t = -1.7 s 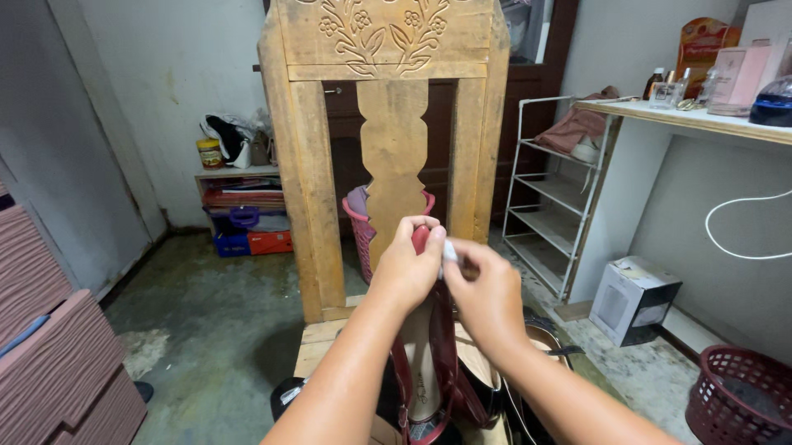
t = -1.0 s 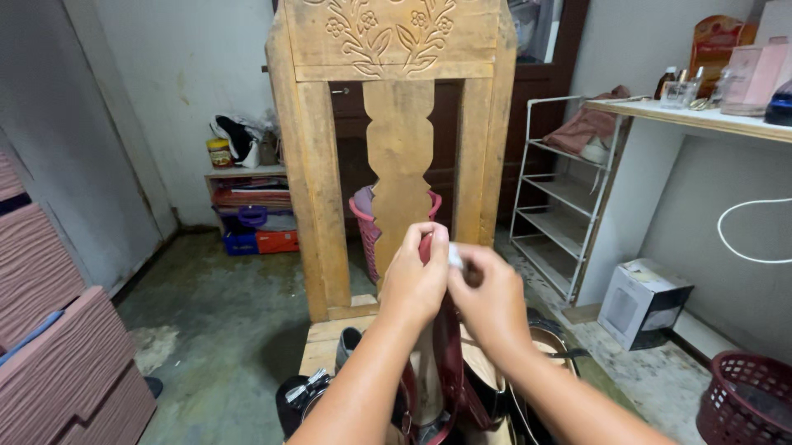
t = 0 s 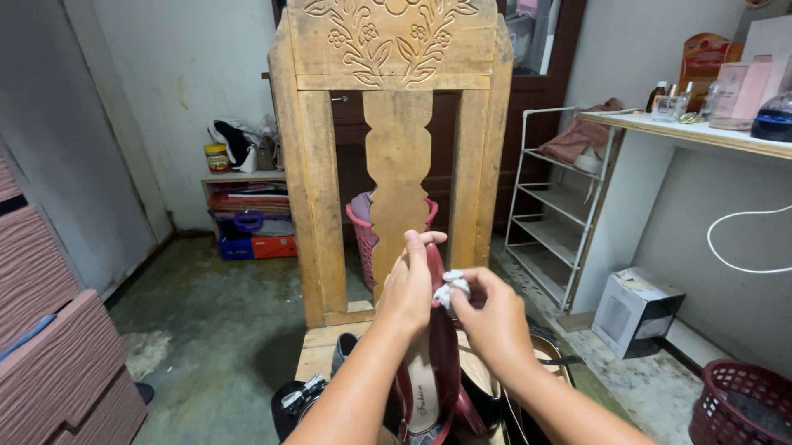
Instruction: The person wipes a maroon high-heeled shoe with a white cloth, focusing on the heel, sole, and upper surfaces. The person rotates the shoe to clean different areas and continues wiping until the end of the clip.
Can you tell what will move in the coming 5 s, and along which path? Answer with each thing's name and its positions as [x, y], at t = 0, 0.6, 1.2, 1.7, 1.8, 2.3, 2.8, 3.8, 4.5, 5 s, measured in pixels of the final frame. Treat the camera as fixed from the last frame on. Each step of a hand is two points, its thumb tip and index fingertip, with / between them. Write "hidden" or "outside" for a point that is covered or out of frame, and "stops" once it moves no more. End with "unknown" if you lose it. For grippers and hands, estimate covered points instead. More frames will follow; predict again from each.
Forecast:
maroon high-heeled shoe: [434, 346] [429, 348] [431, 347] [435, 350] [438, 348] [412, 343] [397, 324] [401, 328] stops
crumpled white cloth: [450, 288] [438, 250] [442, 254] [450, 273] [462, 297] [444, 347] [466, 352] [427, 298] [397, 281] [401, 277]
left hand: [405, 232]/[439, 240] [402, 228]/[447, 243] [412, 231]/[435, 237] [417, 233]/[450, 242] [414, 235]/[449, 245] [393, 231]/[404, 247] [318, 243]/[341, 246] [343, 253]/[367, 258] [359, 256]/[379, 260] [368, 254]/[385, 258]
right hand: [447, 287]/[447, 276] [444, 256]/[448, 243] [445, 261]/[446, 247] [453, 281]/[454, 260] [460, 295]/[464, 284] [444, 347]/[435, 333] [469, 355]/[470, 343] [432, 298]/[425, 285] [410, 287]/[404, 267] [417, 280]/[405, 261]

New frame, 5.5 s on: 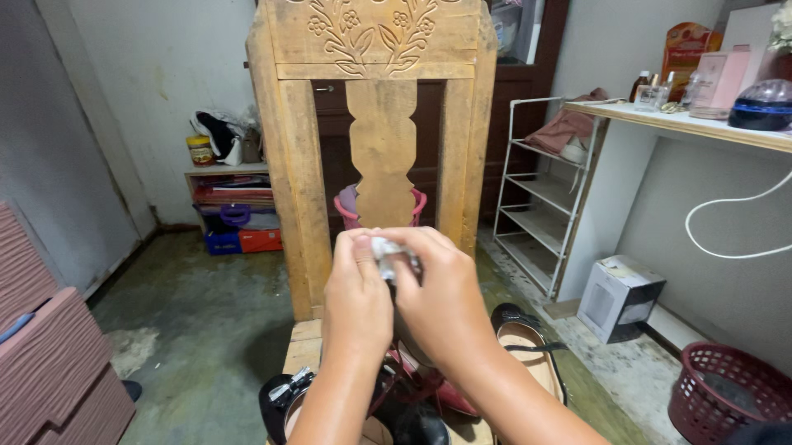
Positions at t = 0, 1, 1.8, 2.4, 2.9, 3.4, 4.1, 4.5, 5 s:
maroon high-heeled shoe: [401, 324] [414, 314] [414, 315] [414, 314] [411, 318] [412, 317] [415, 309] [414, 314] [421, 315]
crumpled white cloth: [386, 255] [429, 266] [422, 268] [421, 267] [405, 256] [401, 249] [438, 276] [405, 250] [426, 256]
left hand: [363, 237]/[377, 243] [372, 225]/[385, 234] [373, 231]/[386, 239] [376, 228]/[389, 237] [376, 228]/[387, 238] [379, 228]/[388, 234] [379, 229]/[390, 242] [380, 225]/[388, 235] [383, 224]/[391, 233]
right hand: [401, 260]/[391, 241] [438, 273]/[431, 258] [433, 276]/[426, 253] [429, 272]/[424, 248] [417, 262]/[410, 241] [411, 258]/[406, 239] [442, 280]/[436, 262] [421, 259]/[414, 241] [432, 260]/[426, 245]

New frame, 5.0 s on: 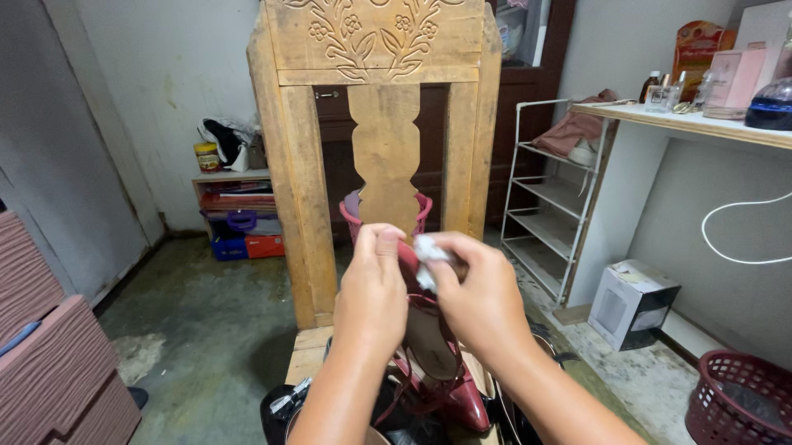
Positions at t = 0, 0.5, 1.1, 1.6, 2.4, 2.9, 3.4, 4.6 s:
crumpled white cloth: [428, 258] [454, 291] [445, 301] [444, 307] [419, 255] [429, 247] [433, 247] [440, 260]
left hand: [384, 227]/[393, 236] [385, 226]/[394, 235] [369, 232]/[379, 241] [374, 229]/[385, 240] [386, 228]/[389, 238] [398, 224]/[401, 233] [408, 228]/[416, 226] [409, 235]/[419, 229]
right hand: [434, 263]/[428, 247] [454, 295]/[447, 280] [446, 310]/[444, 289] [443, 315]/[446, 289] [423, 270]/[421, 243] [422, 257]/[424, 236] [438, 268]/[437, 233] [445, 267]/[447, 243]

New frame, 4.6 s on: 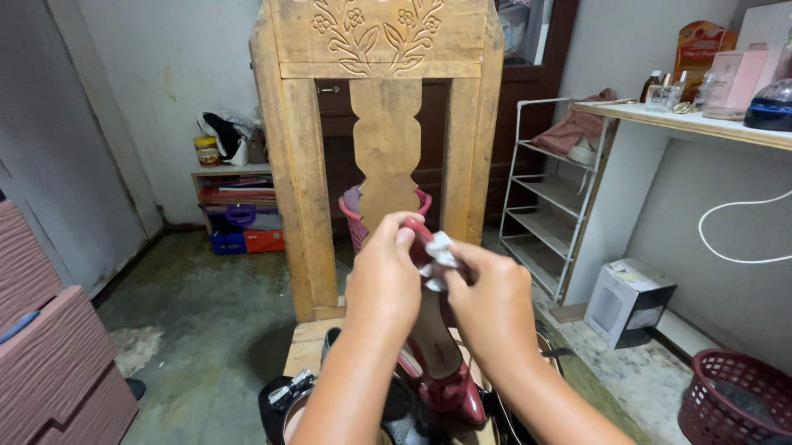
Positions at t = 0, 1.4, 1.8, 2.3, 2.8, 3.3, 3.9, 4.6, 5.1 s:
crumpled white cloth: [438, 257] [440, 259] [434, 237] [448, 260] [453, 352] [432, 237] [435, 240] [437, 255] [429, 235]
left hand: [408, 232]/[418, 226] [409, 230]/[418, 227] [411, 227]/[417, 224] [413, 232]/[401, 230] [416, 232]/[406, 228] [414, 237]/[405, 233] [420, 237]/[410, 230] [413, 244]/[410, 232] [414, 253]/[413, 228]
right hand: [443, 265]/[446, 241] [456, 275]/[443, 245] [448, 248]/[445, 227] [455, 273]/[448, 255] [457, 343]/[455, 331] [445, 243]/[436, 225] [447, 252]/[440, 237] [445, 263]/[440, 242] [439, 246]/[433, 226]

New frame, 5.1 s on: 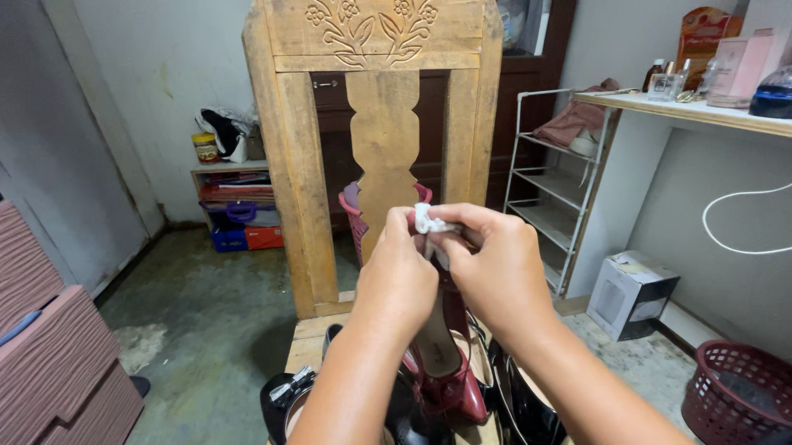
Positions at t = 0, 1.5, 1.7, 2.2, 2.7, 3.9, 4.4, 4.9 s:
crumpled white cloth: [431, 227] [440, 236] [437, 234] [437, 231] [438, 239] [456, 290] [460, 301] [451, 267]
left hand: [416, 246]/[414, 221] [414, 240]/[412, 222] [415, 238]/[412, 222] [416, 242]/[416, 221] [408, 237]/[409, 223] [393, 243]/[396, 230] stops
right hand: [441, 239]/[435, 219] [443, 245]/[442, 227] [441, 246]/[440, 224] [444, 242]/[441, 222] [452, 258]/[447, 237] [461, 298]/[452, 281] [462, 306]/[454, 292] [458, 276]/[449, 263]

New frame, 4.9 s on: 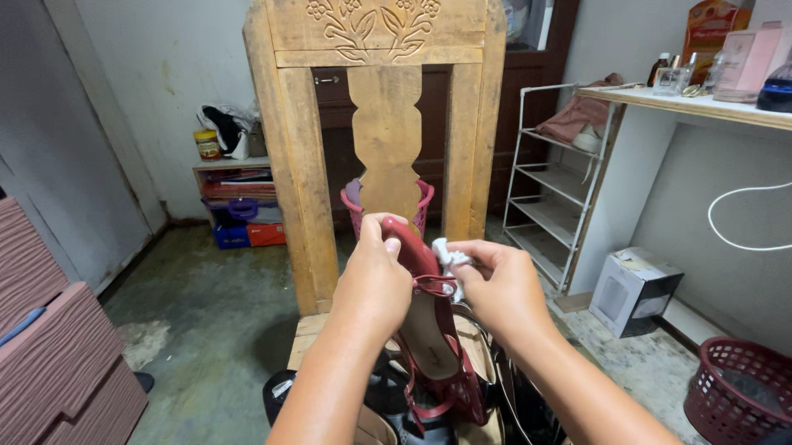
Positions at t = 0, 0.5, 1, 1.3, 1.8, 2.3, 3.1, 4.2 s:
crumpled white cloth: [450, 265] [437, 247] [439, 248] [460, 308] [442, 258] [426, 246] [442, 248] [459, 291]
right hand: [457, 273]/[448, 260] [448, 258]/[439, 243] [446, 260]/[437, 241] [456, 302]/[449, 284] [453, 272]/[441, 249] [439, 255]/[428, 228] [445, 255]/[441, 235] [455, 287]/[447, 275]

